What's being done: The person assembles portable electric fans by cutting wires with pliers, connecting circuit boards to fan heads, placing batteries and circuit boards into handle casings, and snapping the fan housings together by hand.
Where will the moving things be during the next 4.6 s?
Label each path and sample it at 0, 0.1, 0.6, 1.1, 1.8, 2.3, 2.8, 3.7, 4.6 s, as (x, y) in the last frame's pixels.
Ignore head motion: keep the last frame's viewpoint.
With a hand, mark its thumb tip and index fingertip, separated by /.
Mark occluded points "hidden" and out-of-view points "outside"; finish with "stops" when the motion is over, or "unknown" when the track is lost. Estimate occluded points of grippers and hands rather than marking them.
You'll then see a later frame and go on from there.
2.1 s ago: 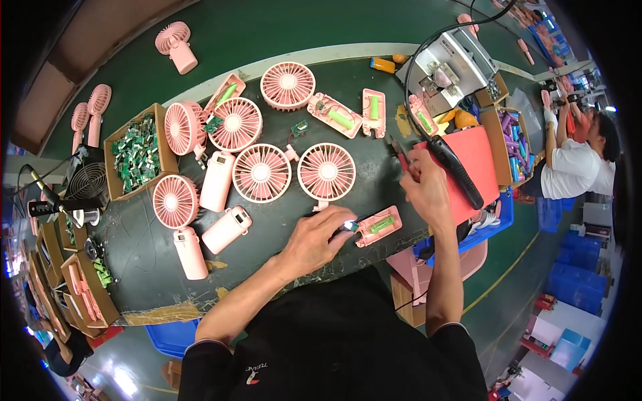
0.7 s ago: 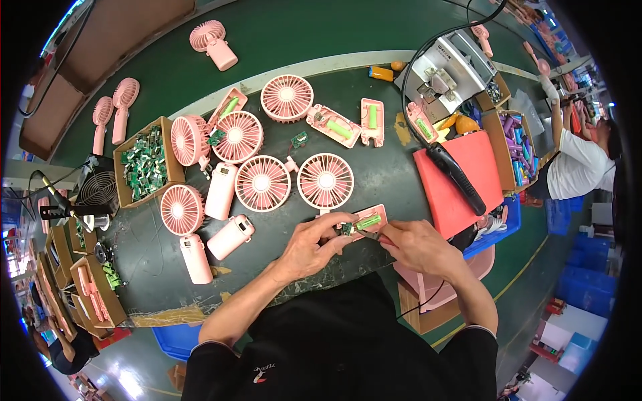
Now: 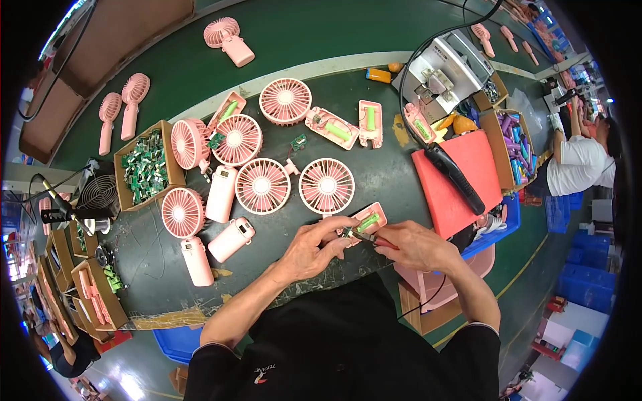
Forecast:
red-handled cutting pliers: (375, 240) (375, 240) (370, 242) (349, 242) (352, 246) (387, 163) (397, 175) stops
pink fan head: (326, 186) (326, 186) (326, 186) (326, 186) (326, 186) (326, 186) (329, 192) (333, 268) (297, 294)
pink handle casing with green battery: (366, 222) (366, 222) (366, 219) (366, 219) (366, 219) (394, 148) stops
small green circuit board: (347, 233) (347, 233) (350, 229) (326, 227) (329, 223) (332, 220) (343, 219) (366, 218) (304, 236)
left hand: (347, 242)/(355, 221) (346, 242)/(355, 222) (342, 236)/(343, 225) (324, 236)/(328, 227) (341, 232)/(345, 228) (327, 229)/(330, 223) (314, 223)/(310, 217) (341, 234)/(342, 229) (294, 255)/(299, 250)
right hand: (380, 252)/(378, 241) (379, 252)/(377, 241) (372, 256)/(378, 248) (351, 257)/(351, 246) (345, 255)/(349, 253) (377, 173)/(391, 163) (328, 235)/(326, 220) (367, 224)/(375, 218) (312, 233)/(315, 227)

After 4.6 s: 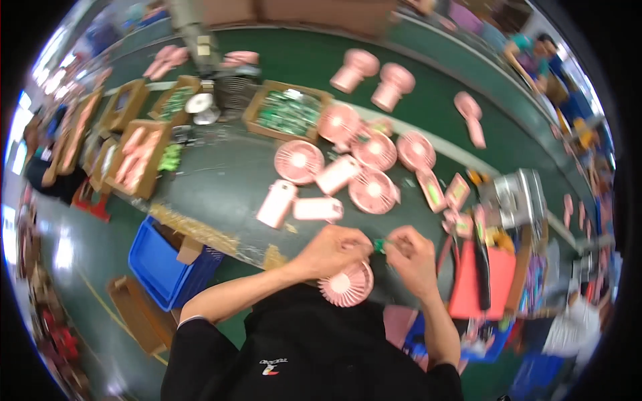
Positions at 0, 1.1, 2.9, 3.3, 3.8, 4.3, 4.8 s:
pink fan head: (346, 282) (228, 159) (224, 155) (226, 154) (225, 154) (229, 153) (232, 151)
small green circuit board: (379, 246) (247, 126) (239, 122) stops
left hand: (367, 252)/(368, 253) (233, 132)/(237, 134) (227, 126)/(232, 128) stops
right hand: (387, 247)/(391, 245) (251, 125)/(256, 121) (243, 121)/(248, 118) stops

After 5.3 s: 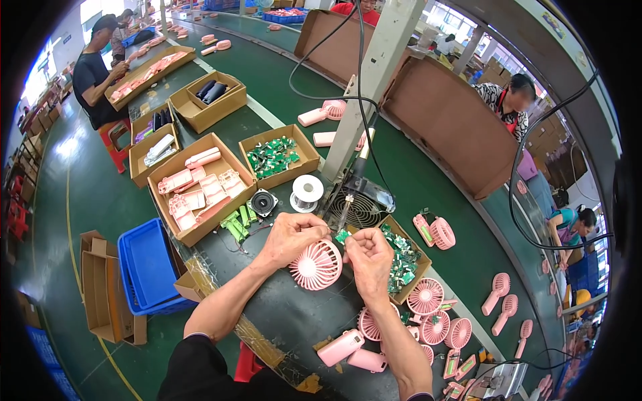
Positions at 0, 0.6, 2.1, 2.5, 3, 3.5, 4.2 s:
pink fan head: (316, 264) (285, 300) (284, 303) (284, 305) (287, 307) stops
small green circuit board: (343, 237) (289, 176) hidden hidden hidden hidden hidden
pink fan head with wired battery casing: (437, 232) (437, 232) (450, 346) (416, 358) (422, 349) stops
left hand: (323, 231)/(325, 232) (296, 270)/(298, 274) (293, 272)/(298, 275) (294, 274)/(298, 279) (298, 276)/(301, 280) (299, 278)/(302, 281) (301, 281)/(304, 284)
right hand: (347, 239)/(354, 239) (290, 186)/(299, 173) (449, 341)/(451, 334) (399, 323)/(402, 312) (415, 273)/(416, 271) (411, 278)/(417, 274) (419, 275)/(421, 256)

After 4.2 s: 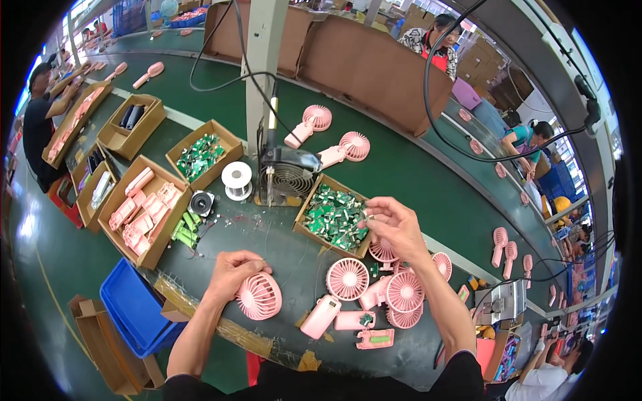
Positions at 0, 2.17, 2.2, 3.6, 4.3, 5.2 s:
pink fan head: (259, 296) (300, 324) (301, 325) (308, 294) (292, 323) (293, 327)
small green circuit board: (365, 220) (336, 297) (334, 297) (350, 257) (352, 285) (337, 296)
thin solder wire: hidden hidden hidden (334, 239) (332, 262) (325, 279)
left hand: (260, 264)/(264, 266) (311, 288)/(319, 289) (312, 289)/(320, 290) (319, 264)/(323, 265) (314, 292)/(317, 295) (312, 297)/(315, 299)
right hand: (371, 221)/(368, 203) (344, 298)/(334, 292) (345, 297)/(334, 291) (338, 234)/(336, 243) (339, 266)/(330, 261) (326, 282)/(322, 280)

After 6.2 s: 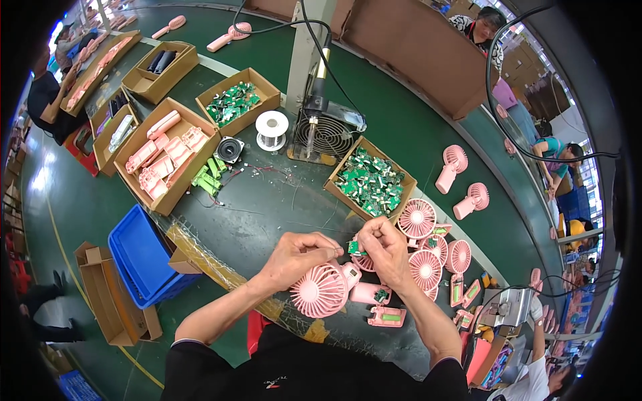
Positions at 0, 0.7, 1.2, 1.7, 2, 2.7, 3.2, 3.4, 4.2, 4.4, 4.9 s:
pink fan head: (319, 289) (317, 280) (316, 263) (311, 248) (309, 245) (306, 242) (302, 234) (301, 231) (298, 221) (296, 215) (293, 205)
small green circuit board: (355, 247) (350, 243) (336, 223) (326, 207) (323, 205) (320, 203) (318, 197) (318, 194) (318, 186) (317, 181) (316, 173)
thin solder wire: (386, 219) (410, 191) (400, 187) (396, 168) (395, 166) (390, 162) (388, 157) (388, 155) (386, 151) (384, 147) (384, 145)
left hand: (332, 253)/(337, 255) (323, 240)/(331, 244) (316, 222)/(320, 228) (307, 208)/(310, 214) (307, 203)/(309, 210) (307, 201)/(308, 207) (305, 195)/(305, 200) (304, 193)/(304, 197) (304, 182)/(303, 187) (303, 176)/(301, 181) (301, 168)/(301, 173)
right hand: (361, 235)/(361, 235) (357, 230)/(359, 233) (343, 210)/(346, 214) (333, 195)/(336, 200) (330, 194)/(333, 199) (326, 191)/(330, 196) (322, 186)/(327, 192) (322, 183)/(325, 189) (324, 175)/(327, 179) (322, 171)/(325, 176) (321, 164)/(326, 167)

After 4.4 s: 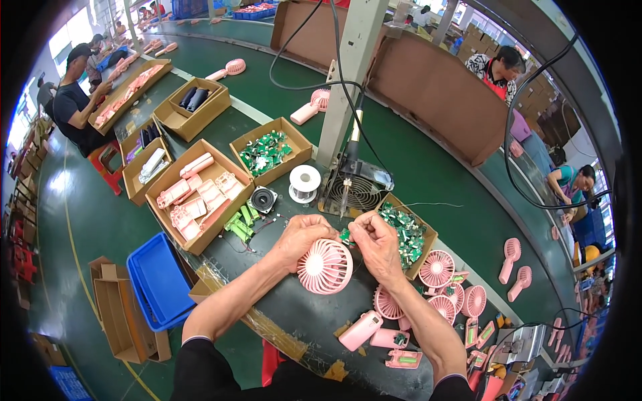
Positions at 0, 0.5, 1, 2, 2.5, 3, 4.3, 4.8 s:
pink fan head: (325, 266) (323, 257) (319, 254) (317, 252) (318, 254) (319, 254) (320, 258) (321, 266)
thin solder wire: (409, 205) (409, 202) (413, 209) (411, 207) (409, 207) hidden (410, 209) (415, 217)

